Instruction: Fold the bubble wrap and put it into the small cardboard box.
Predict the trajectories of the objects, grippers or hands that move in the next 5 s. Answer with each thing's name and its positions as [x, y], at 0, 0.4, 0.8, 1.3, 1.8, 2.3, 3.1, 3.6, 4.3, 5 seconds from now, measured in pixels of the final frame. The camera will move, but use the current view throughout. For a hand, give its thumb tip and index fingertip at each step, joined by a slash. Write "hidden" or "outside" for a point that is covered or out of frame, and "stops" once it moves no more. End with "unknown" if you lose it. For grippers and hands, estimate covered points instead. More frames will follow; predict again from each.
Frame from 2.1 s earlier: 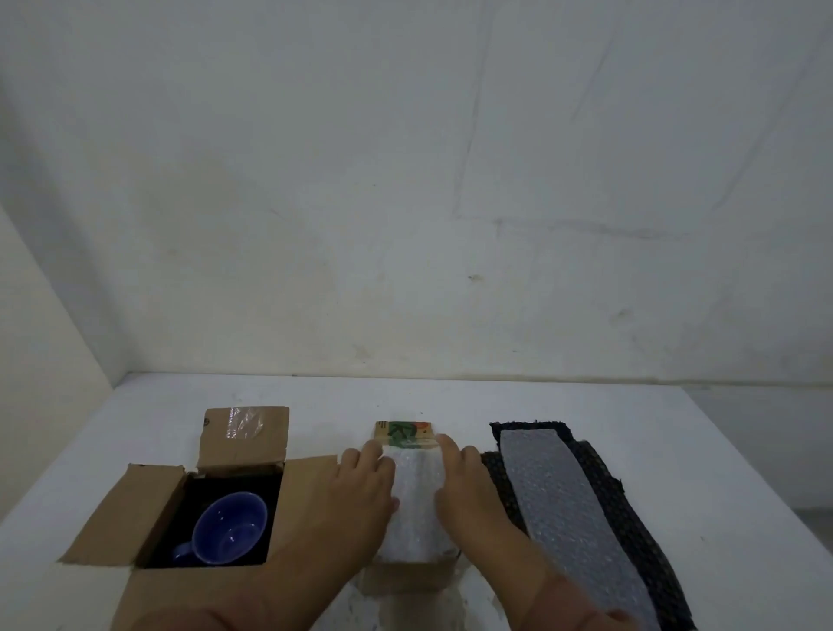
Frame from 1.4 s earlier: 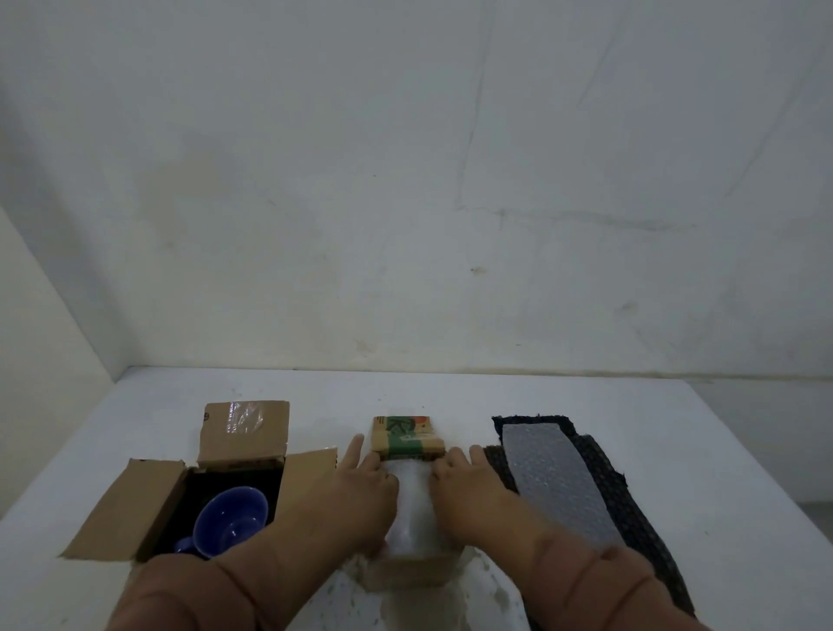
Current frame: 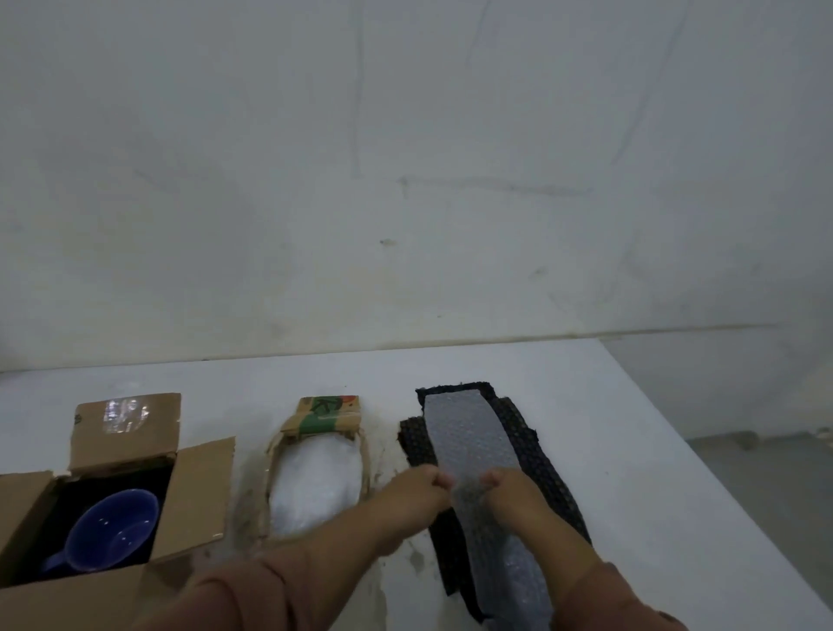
white bubble wrap sheet: [482, 492] [512, 488] [524, 495] [437, 434] [289, 420] [241, 472] [263, 475] [265, 481] [274, 483] [280, 490]
left hand: [449, 497]/[458, 492] [486, 514]/[489, 513] [473, 436]/[469, 448] [394, 370]/[389, 366] [335, 396]/[347, 387] [267, 416]/[302, 403] [278, 459]/[276, 428] [287, 488]/[295, 442] [292, 505]/[320, 435] [296, 498]/[323, 431]
right hand: [487, 496]/[476, 485] [495, 512]/[480, 501] [521, 462]/[525, 422] [467, 375]/[466, 375] [393, 373]/[389, 342] [379, 413]/[362, 411] [343, 458]/[351, 412] [354, 452]/[346, 408] [337, 495]/[324, 443] [347, 482]/[329, 435]

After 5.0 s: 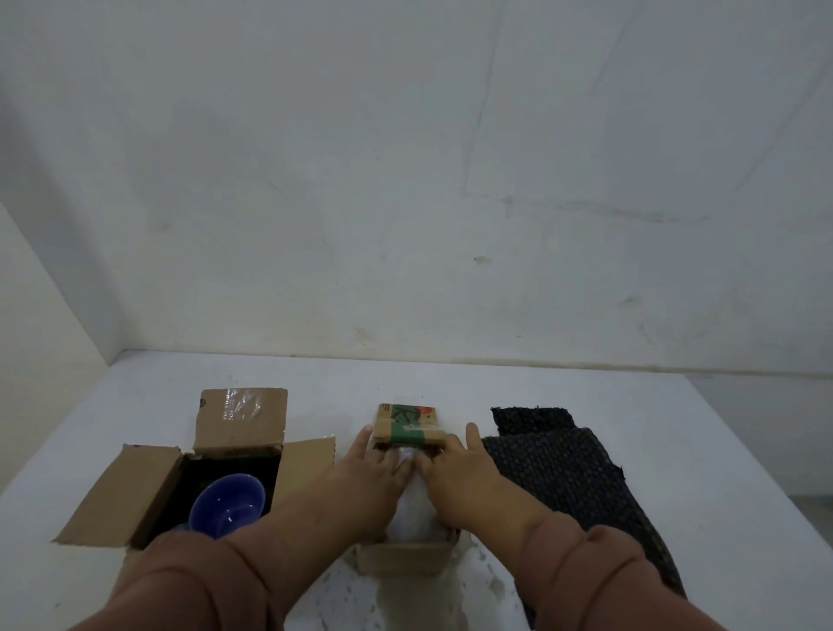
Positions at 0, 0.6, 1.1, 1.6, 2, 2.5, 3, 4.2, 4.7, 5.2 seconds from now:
left hand: [386, 504]/[413, 442] [366, 512]/[381, 443] [370, 505]/[392, 441] [396, 516]/[411, 443] [378, 507]/[410, 441] [386, 510]/[406, 447] [388, 517]/[408, 443] [396, 511]/[386, 457] [373, 490]/[384, 463] [380, 522]/[374, 458]
right hand: [437, 496]/[419, 445] [438, 511]/[422, 444] [443, 501]/[435, 455] [430, 521]/[416, 445] [431, 516]/[406, 446] [426, 509]/[410, 447] [420, 528]/[408, 451] [447, 438]/[443, 435] [458, 479]/[443, 474] [451, 509]/[440, 478]

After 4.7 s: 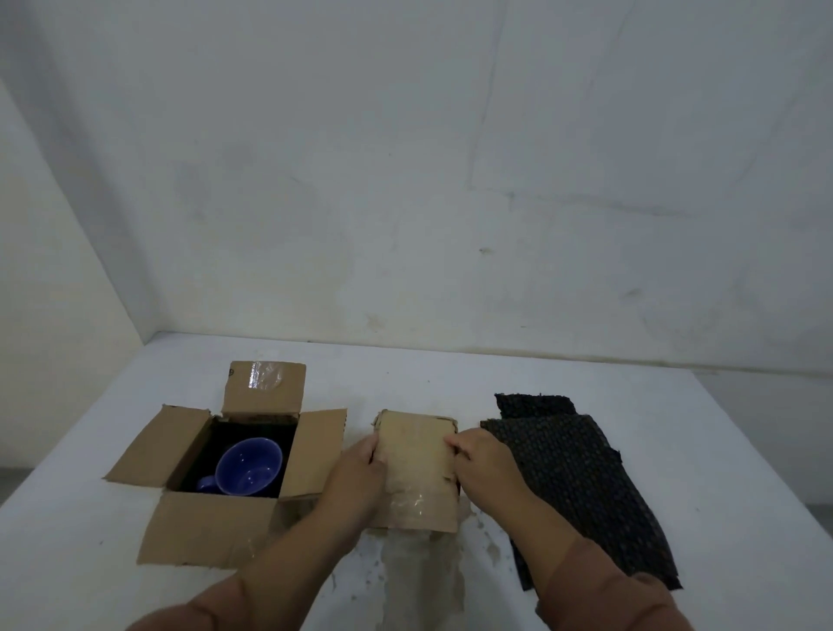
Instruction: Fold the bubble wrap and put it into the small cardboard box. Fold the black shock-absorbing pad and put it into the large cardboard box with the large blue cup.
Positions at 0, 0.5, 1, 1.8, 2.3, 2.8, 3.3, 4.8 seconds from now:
left hand: [378, 450]/[390, 429] [384, 479]/[381, 425] [377, 488]/[386, 440] [393, 511]/[390, 448] [393, 523]/[388, 461] [400, 532]/[393, 464] [372, 520]/[388, 459] [545, 486]/[538, 485]
right hand: [458, 447]/[445, 444] [450, 474]/[441, 447] [444, 473]/[436, 454] [401, 513]/[437, 453] [400, 520]/[429, 466] [398, 533]/[430, 471] [413, 512]/[429, 461] [561, 529]/[549, 500]

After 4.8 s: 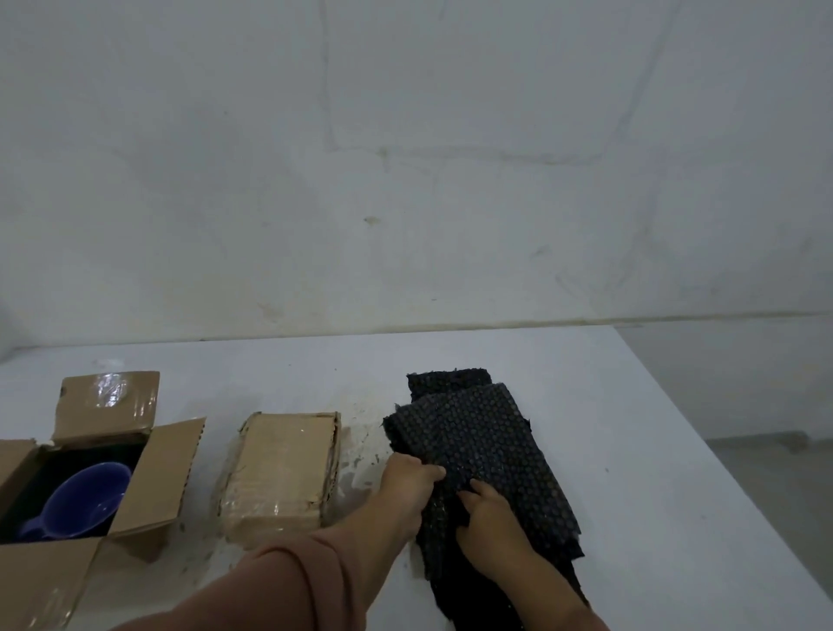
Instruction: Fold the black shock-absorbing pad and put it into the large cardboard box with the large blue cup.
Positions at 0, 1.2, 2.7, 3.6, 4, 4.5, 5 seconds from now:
dark gray-black textured pad: [479, 468] [105, 411] [9, 435] [94, 442] [108, 450] [104, 452] [97, 449]
left hand: [442, 472]/[434, 471] outside outside [41, 489]/[69, 435] [43, 480]/[73, 459] [55, 475]/[69, 464] [41, 499]/[39, 478]
right hand: [460, 514]/[454, 483] [205, 345]/[176, 346] [97, 415]/[47, 419] [126, 471]/[103, 457] [131, 455]/[122, 450] [114, 454]/[119, 461] [120, 448]/[119, 450]

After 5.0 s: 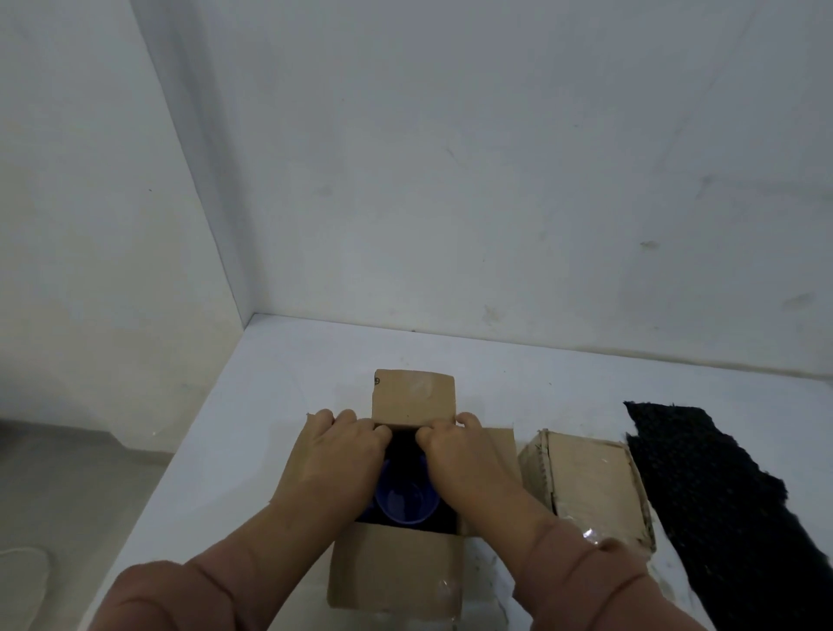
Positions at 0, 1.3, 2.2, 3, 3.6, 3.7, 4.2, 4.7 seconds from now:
black shock-absorbing pad: [722, 520] [769, 540] [690, 477] [439, 428] [416, 435] [422, 437] [421, 456] [409, 521]
left hand: [365, 479]/[374, 462] [709, 530]/[713, 534] [613, 425]/[573, 371] [405, 395]/[420, 379] [385, 420]/[401, 404] [369, 424]/[400, 411] [389, 450]/[382, 428] [371, 508]/[390, 497]
right hand: [432, 444]/[425, 444] [729, 545]/[726, 547] [710, 447]/[705, 399] [457, 416]/[445, 402] [436, 426]/[425, 397] [445, 429]/[430, 408] [449, 443]/[428, 421] [443, 521]/[426, 498]

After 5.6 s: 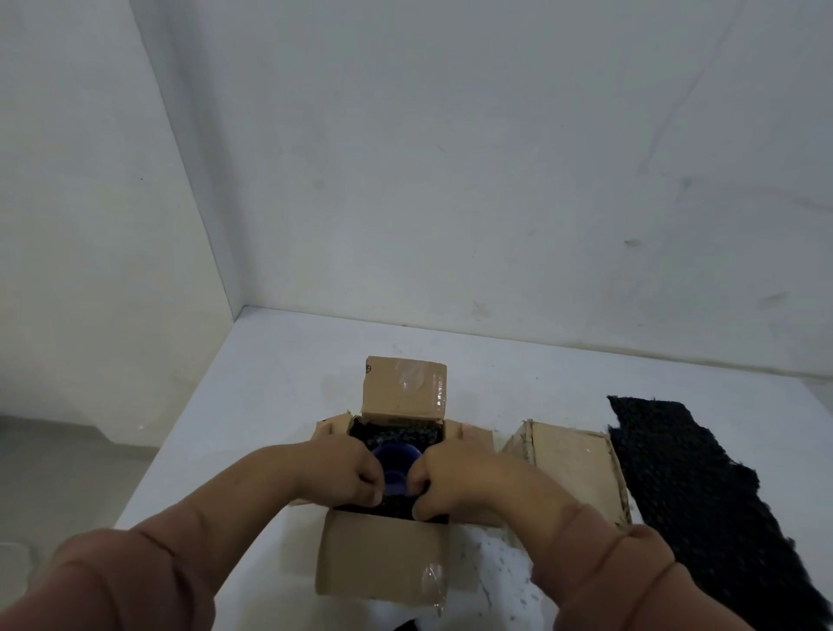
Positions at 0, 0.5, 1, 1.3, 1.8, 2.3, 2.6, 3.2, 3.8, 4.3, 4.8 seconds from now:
black shock-absorbing pad: [698, 494] [698, 494] [698, 494] [698, 494] [698, 494] [698, 494] [698, 494] [698, 494] [698, 510] [697, 500] [584, 444]
large open cardboard box: [393, 477] [393, 477] [393, 477] [393, 477] [386, 478] [387, 476] [388, 471] [364, 463] stops
left hand: [383, 495]/[375, 507] [371, 493]/[367, 492] [378, 479]/[376, 478] [373, 437]/[377, 429] [353, 462]/[367, 445] [356, 462]/[359, 443] [369, 451]/[365, 443] [681, 485]/[698, 486] [695, 509]/[694, 508] [723, 491]/[705, 490] [610, 432]/[618, 424]
right hand: [410, 510]/[415, 504] [419, 492]/[433, 497] [422, 469]/[423, 472] [428, 460]/[421, 452] [423, 463]/[393, 428] [424, 460]/[412, 443] [423, 470]/[419, 449] [718, 515]/[703, 495] [704, 556]/[679, 526] [744, 530]/[732, 511] [669, 454]/[678, 452]

